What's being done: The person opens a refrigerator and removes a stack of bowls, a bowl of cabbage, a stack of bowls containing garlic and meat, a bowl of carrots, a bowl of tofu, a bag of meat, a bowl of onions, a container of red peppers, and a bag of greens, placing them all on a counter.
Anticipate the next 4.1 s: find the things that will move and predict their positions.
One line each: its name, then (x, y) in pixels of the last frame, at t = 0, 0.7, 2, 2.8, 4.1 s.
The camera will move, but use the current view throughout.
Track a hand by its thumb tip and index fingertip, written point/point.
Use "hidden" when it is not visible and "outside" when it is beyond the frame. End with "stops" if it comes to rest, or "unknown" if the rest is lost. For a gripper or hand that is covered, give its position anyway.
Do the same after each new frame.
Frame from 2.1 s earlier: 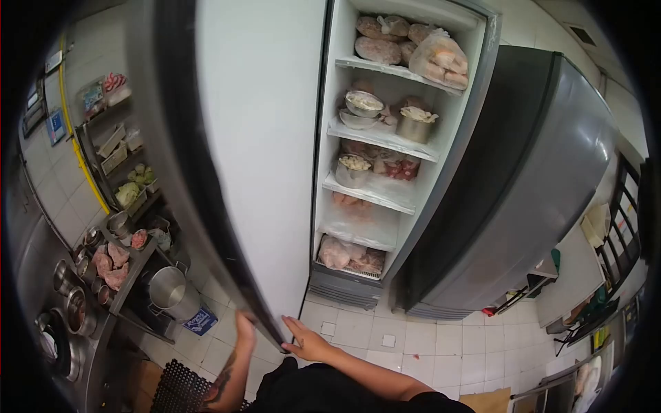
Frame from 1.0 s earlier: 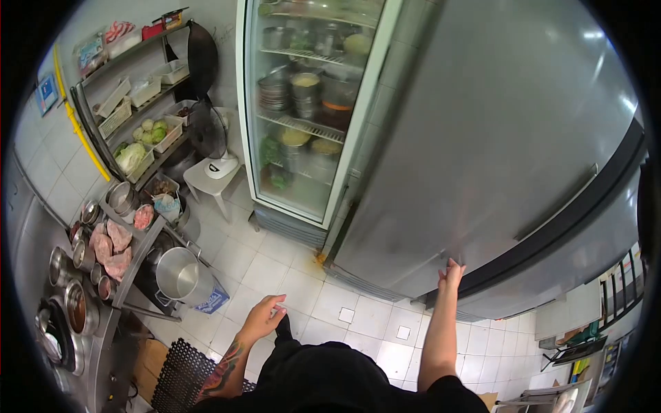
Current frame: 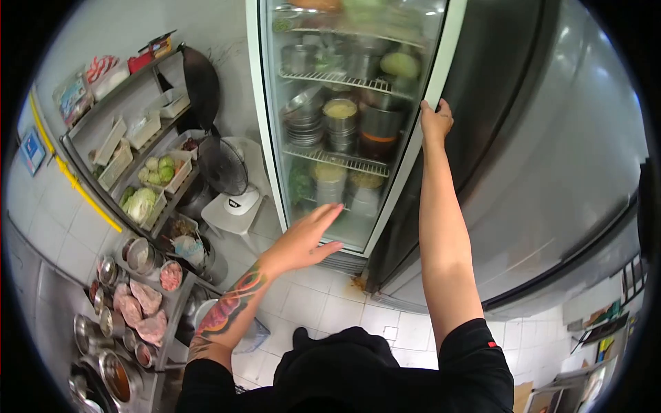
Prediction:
glass refrigerator door: (346, 124) (330, 149) (202, 189) (183, 171) (181, 167)
left hand: (339, 243)/(340, 204) (324, 284)/(306, 224) (157, 228)/(154, 223) (158, 226)/(146, 229) (178, 257)/(174, 264)
right hand: (427, 100)/(441, 98) (364, 186)/(391, 168) (301, 331)/(294, 323) outside/(173, 403) (301, 274)/(295, 264)

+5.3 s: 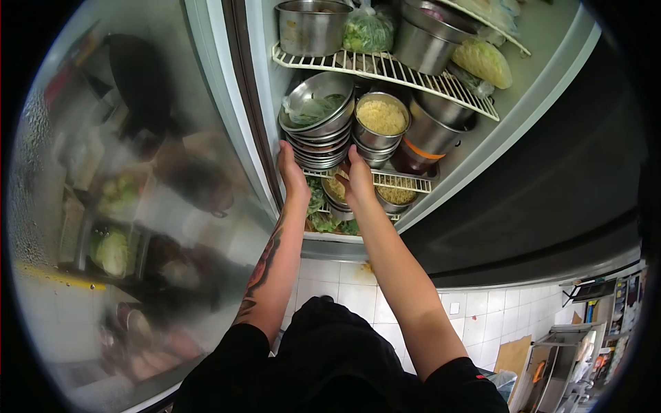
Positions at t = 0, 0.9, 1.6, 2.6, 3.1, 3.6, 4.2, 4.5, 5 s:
stack of steel bowls with green vegetables: (318, 119) (323, 138) (394, 255) (472, 410) outside outside outside outside outside
left hand: (283, 138)/(290, 134) (289, 170)/(295, 158) (341, 275)/(348, 256) (430, 411)/(439, 392) outside outside outside outside outside
right hand: (350, 144)/(344, 145) (359, 162)/(344, 157) (422, 267)/(401, 256) (466, 411)/(461, 396) outside outside outside outside outside

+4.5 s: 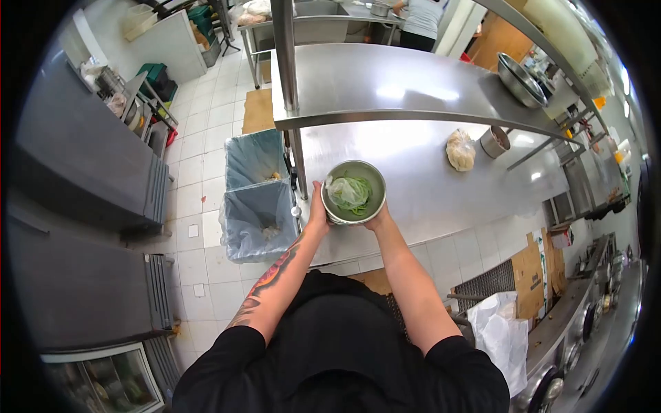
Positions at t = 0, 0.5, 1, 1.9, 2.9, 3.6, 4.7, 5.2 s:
glass refrigerator door: (103, 380) (103, 380) (103, 380) (103, 380) (103, 380) (103, 380) (103, 380) (73, 377)
stack of steel bowls with green vegetables: (353, 193) (347, 180) (350, 177) hidden hidden hidden hidden hidden
left hand: (315, 178)/(334, 179) (303, 184)/(308, 189) (279, 266)/(287, 253) (272, 410)/(282, 407) outside outside outside outside
right hand: (372, 179)/(353, 178) (370, 168)/(348, 172) (385, 176)/(370, 181) (146, 274)/(154, 276) outside (186, 361)/(185, 353) unknown

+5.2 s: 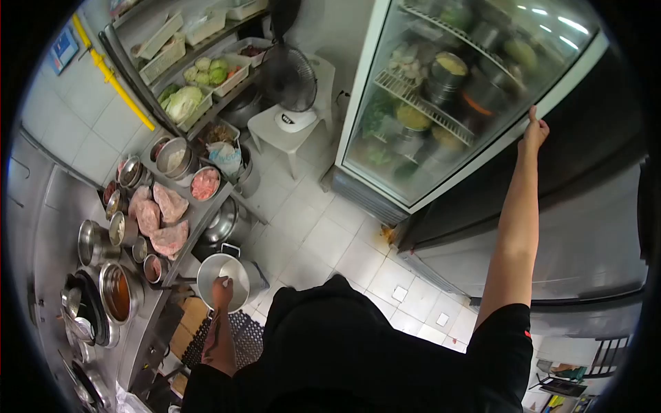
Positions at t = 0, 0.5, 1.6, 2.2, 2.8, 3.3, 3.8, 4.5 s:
glass refrigerator door: (460, 88) (457, 94) (264, 97) (254, 74) (247, 71) (242, 68) stops
left hand: (229, 276)/(225, 273) (292, 208)/(293, 198) (180, 101)/(189, 89) (162, 64)/(182, 66) (160, 72)/(162, 70) (159, 66)/(134, 70) (324, 159)/(325, 153) (388, 122)/(384, 124)
right hand: (530, 102)/(536, 115) (551, 88)/(557, 93) (399, 248)/(398, 239) (371, 265)/(371, 258) (389, 259)/(390, 252) (398, 259)/(398, 253) (404, 235)/(403, 231) (418, 149)/(416, 151)

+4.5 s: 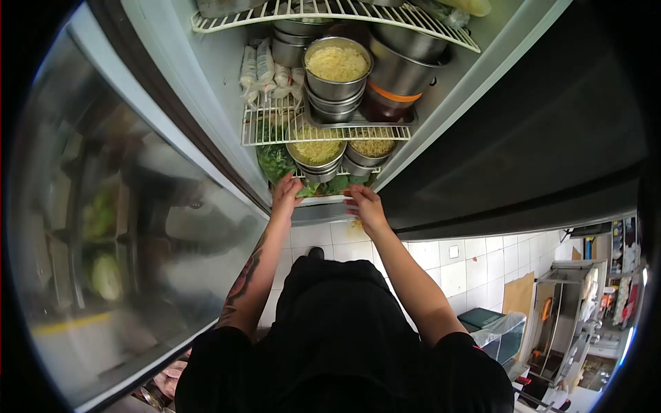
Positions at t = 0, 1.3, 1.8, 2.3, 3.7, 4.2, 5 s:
stack of steel bowls with shredded cabbage: (316, 155) (326, 175) (396, 284) (458, 392) outside stops
left hand: (297, 177)/(292, 172) (307, 185)/(308, 170) (382, 293)/(386, 279) (461, 398)/(465, 390) (419, 357)/(415, 350) (356, 316)/(355, 307) (358, 181)/(345, 157)
right hand: (352, 186)/(349, 185) (334, 194)/(341, 183) (397, 306)/(405, 295) (454, 410)/(453, 405) outside/(447, 412) (431, 306)/(428, 302) (380, 168)/(376, 151)

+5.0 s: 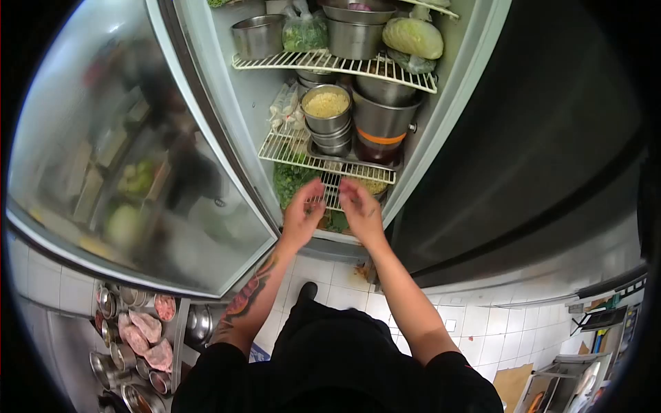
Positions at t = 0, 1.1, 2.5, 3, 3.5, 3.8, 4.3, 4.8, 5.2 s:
stack of steel bowls with minced garlic: (327, 117) (313, 105) (294, 122) (315, 176) (392, 195) (401, 146) (430, 203) (412, 308) (436, 269)
stacked steel pots with browned meat: (385, 106) (385, 106) (378, 113) (412, 210) (406, 275) (386, 198) (389, 249) (403, 342) (439, 317)
left hand: (324, 201)/(319, 179) (327, 137)/(289, 105) (309, 159)/(279, 120) (320, 224)/(296, 169) (364, 237)/(386, 181) (367, 166)/(402, 140) (395, 208)/(435, 199) (384, 311)/(423, 294) (415, 279)/(439, 253)
right hand: (342, 193)/(343, 179) (306, 125)/(339, 107) (357, 121)/(381, 126) (375, 248)/(399, 260) (354, 275)/(362, 298) (343, 182)/(340, 191) (358, 237)/(350, 237) (380, 334)/(374, 344) (412, 307)/(411, 318)

